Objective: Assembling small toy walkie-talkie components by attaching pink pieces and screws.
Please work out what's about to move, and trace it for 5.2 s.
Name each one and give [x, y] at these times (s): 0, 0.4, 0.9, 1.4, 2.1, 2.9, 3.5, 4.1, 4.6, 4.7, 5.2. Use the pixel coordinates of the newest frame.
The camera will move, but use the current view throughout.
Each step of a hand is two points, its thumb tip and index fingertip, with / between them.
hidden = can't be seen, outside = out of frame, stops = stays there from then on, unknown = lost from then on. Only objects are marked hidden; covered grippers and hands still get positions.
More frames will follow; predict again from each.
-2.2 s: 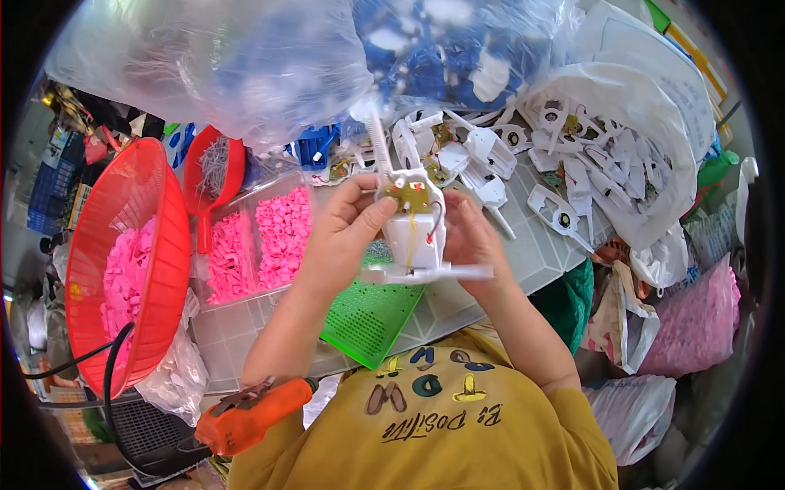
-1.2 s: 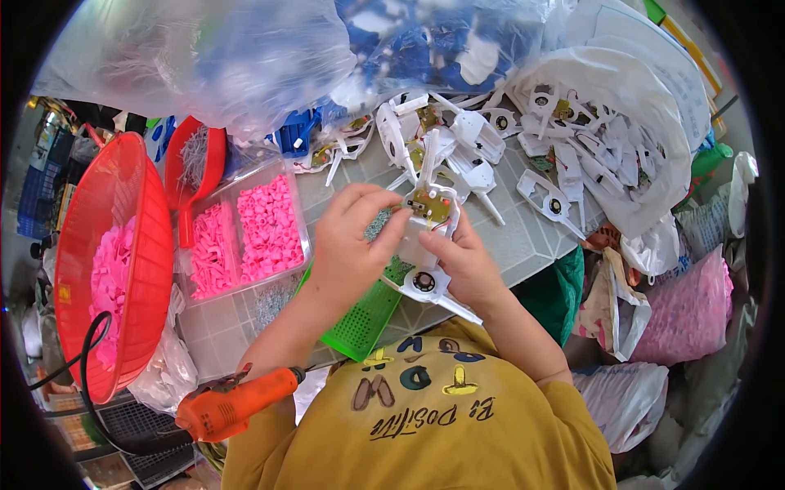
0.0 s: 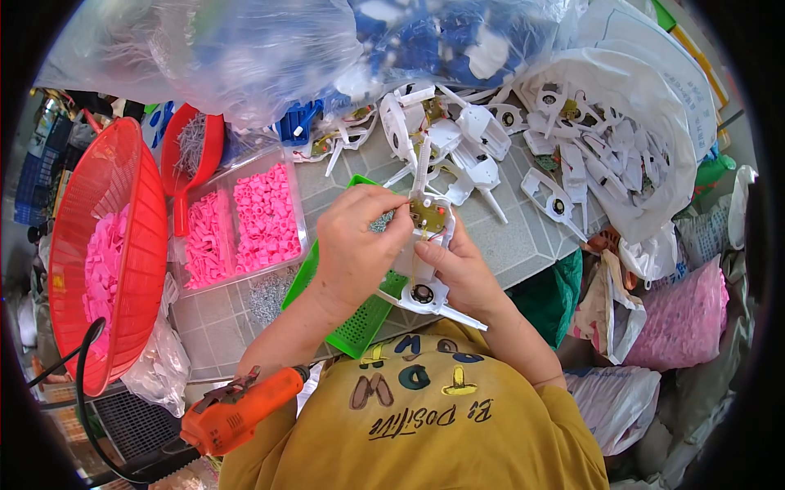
white walkie-talkie body with circuit board: [428, 230] [435, 214] [435, 208] [423, 212] [382, 247] [391, 236] [386, 241] [391, 244] stops
white front cover with speaker: [422, 295] [435, 274] [415, 258] [420, 271] [392, 294] [391, 286] [387, 296] [394, 299] stops
pink oblong side button: hidden hidden hidden hidden hidden hidden [336, 255] [356, 241] [359, 242] [360, 242] [366, 238]
left hand: [399, 210]/[399, 198] [404, 287]/[422, 246] [397, 287]/[387, 226] [396, 301]/[402, 251] [210, 236]/[208, 230] [218, 264]/[210, 259] [318, 259]/[323, 243] [348, 240]/[353, 225] [351, 237]/[355, 223] [353, 237]/[357, 222] [360, 235]/[363, 223]
right hand: [418, 244]/[420, 200] [439, 212]/[429, 185] [436, 218]/[429, 178] [427, 223]/[413, 187] [384, 246]/[368, 217] [391, 240]/[380, 202] [389, 240]/[372, 208] [392, 246]/[378, 213] [390, 246]/[379, 213] [389, 249]/[378, 214] [391, 253]/[386, 215]

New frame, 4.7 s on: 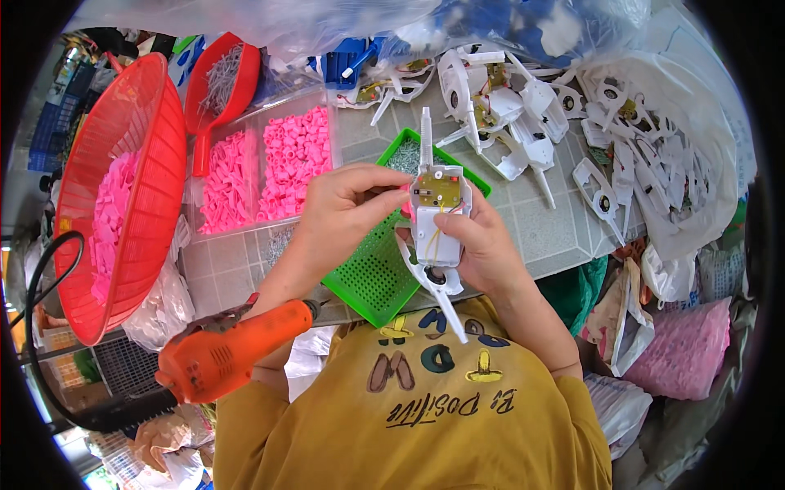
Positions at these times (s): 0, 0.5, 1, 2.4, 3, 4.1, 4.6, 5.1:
white walkie-talkie body with circuit board: [438, 212] [442, 215] [464, 220] [438, 219] [429, 223] [435, 228] [481, 181] [486, 175]
white front cover with speaker: [430, 273] [428, 273] [433, 268] [429, 282] [421, 284] [427, 289] [451, 243] [447, 203]
pink oblong side button: [406, 203] [414, 199] [433, 205] [407, 203] [400, 206] [403, 216] [465, 150] [475, 143]
pink round knob: hidden hidden hidden hidden [411, 175] [443, 175] [514, 140] [525, 140]
left hand: [399, 196]/[405, 180] [407, 196]/[412, 182] [418, 216]/[426, 191] [281, 150]/[283, 147] [401, 179]/[407, 164] [423, 164]/[430, 132] [435, 236]/[466, 180] [451, 238]/[446, 154]
right hand: [439, 215]/[428, 176] [439, 221]/[436, 178] [449, 249]/[454, 188] [438, 223]/[417, 189] [428, 225]/[413, 186] [433, 225]/[419, 187] [487, 176]/[477, 140] [492, 168]/[487, 133]

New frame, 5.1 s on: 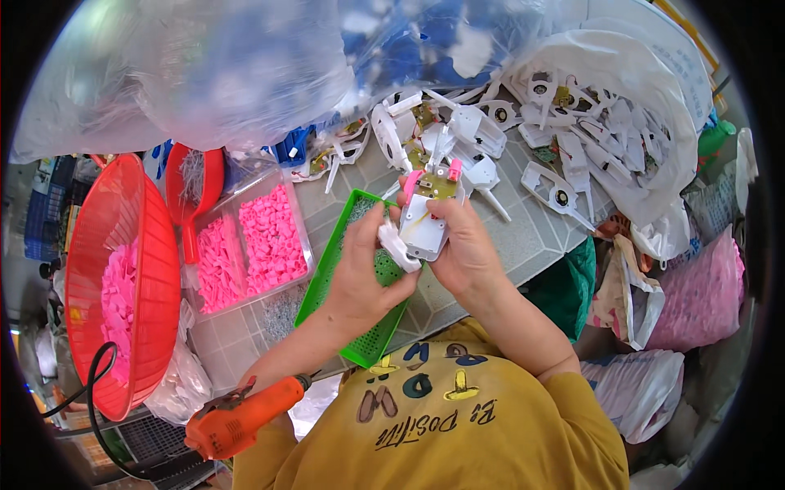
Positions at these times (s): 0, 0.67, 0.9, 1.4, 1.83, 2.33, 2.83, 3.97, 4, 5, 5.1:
white walkie-talkie body with circuit board: [428, 212] [417, 211] [416, 211] [407, 211] [410, 214] [412, 223] [417, 212] [463, 234] [464, 234] [462, 239] [459, 230]
white front cover with speaker: [397, 247] [388, 228] [388, 228] [384, 228] [387, 229] [398, 227] [412, 219] [468, 241] [469, 241] [466, 246] [466, 236]
pink oblong side button: [411, 186] [402, 206] [401, 206] hidden hidden hidden [394, 199] [464, 230] [465, 231] [464, 235] [466, 211]
pink round knob: [455, 169] [412, 182] [412, 181] [399, 181] [403, 183] [409, 187] [436, 201] hidden hidden [503, 207] [496, 208]
left hand: [412, 275]/[382, 206] [391, 252]/[383, 205] [392, 253]/[382, 206] [390, 256]/[383, 212] [392, 257]/[386, 214] [399, 262]/[387, 213] [417, 264]/[391, 209] [436, 282]/[424, 263] [436, 282]/[423, 264] [440, 289]/[428, 272] [443, 285]/[429, 267]
right hand: [429, 205]/[421, 173] [405, 221]/[417, 185] [403, 226]/[414, 186] [397, 222]/[410, 187] [402, 218]/[411, 189] [402, 220]/[415, 191] [407, 218]/[415, 196] [489, 221]/[472, 197] [489, 222]/[472, 198] [493, 218]/[469, 204] [498, 189]/[469, 188]

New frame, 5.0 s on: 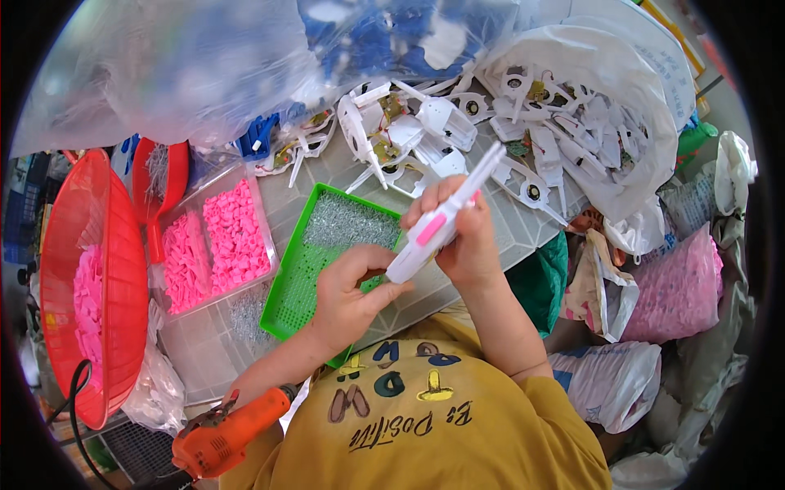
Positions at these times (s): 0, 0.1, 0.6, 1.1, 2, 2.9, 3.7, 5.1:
white walkie-talkie body with circuit board: [429, 233] [427, 224] [416, 236] [399, 262] [411, 302] [401, 317] [396, 323] [393, 330]
white front cover with speaker: [433, 240] [434, 230] [414, 245] [398, 269] [413, 303] [403, 316] [397, 324] [395, 332]
pink oblong side button: [430, 229] [433, 204] [392, 240] [391, 262] [390, 295] [378, 311] [372, 318] [370, 329]
pink round knob: [472, 200] [465, 201] [437, 206] [409, 252] hidden hidden hidden hidden
small pink antenna cap: hidden hidden hidden hidden hidden hidden [365, 252] [360, 274]
left hand: [407, 285]/[394, 267] [410, 280]/[395, 262] [393, 269]/[381, 239] [360, 240]/[363, 226] [230, 202]/[232, 193] [233, 207]/[235, 195] [354, 252]/[363, 240] [345, 269]/[358, 263]
right hand: [462, 211]/[436, 196] [467, 181]/[437, 180] [402, 220]/[401, 208] [381, 273]/[388, 253] [396, 247]/[388, 240] [383, 261]/[373, 253] [369, 275]/[359, 267] [361, 291]/[373, 278]

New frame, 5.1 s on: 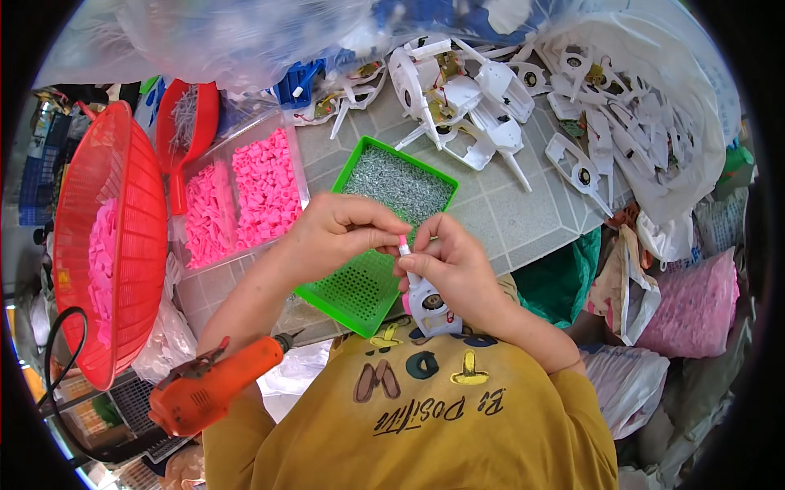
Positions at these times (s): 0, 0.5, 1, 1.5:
white walkie-talkie body with circuit board: [432, 305] [429, 301] [417, 303] [411, 313]
white front cover with speaker: [433, 307] [431, 305] [419, 314] [415, 321]
pink oblong side button: [407, 301] [403, 299] [394, 308] [392, 313]
pink round knob: hidden [432, 262] [419, 276] [413, 285]
small pink antenna cap: [402, 240] [394, 237] [374, 258] hidden
left hand: [387, 234]/[402, 229] [379, 235]/[393, 227] [403, 195]/[421, 210] [413, 220]/[398, 243]
right hand: [401, 259]/[415, 246] [400, 272]/[404, 253] [384, 291]/[384, 277] [380, 297]/[377, 285]

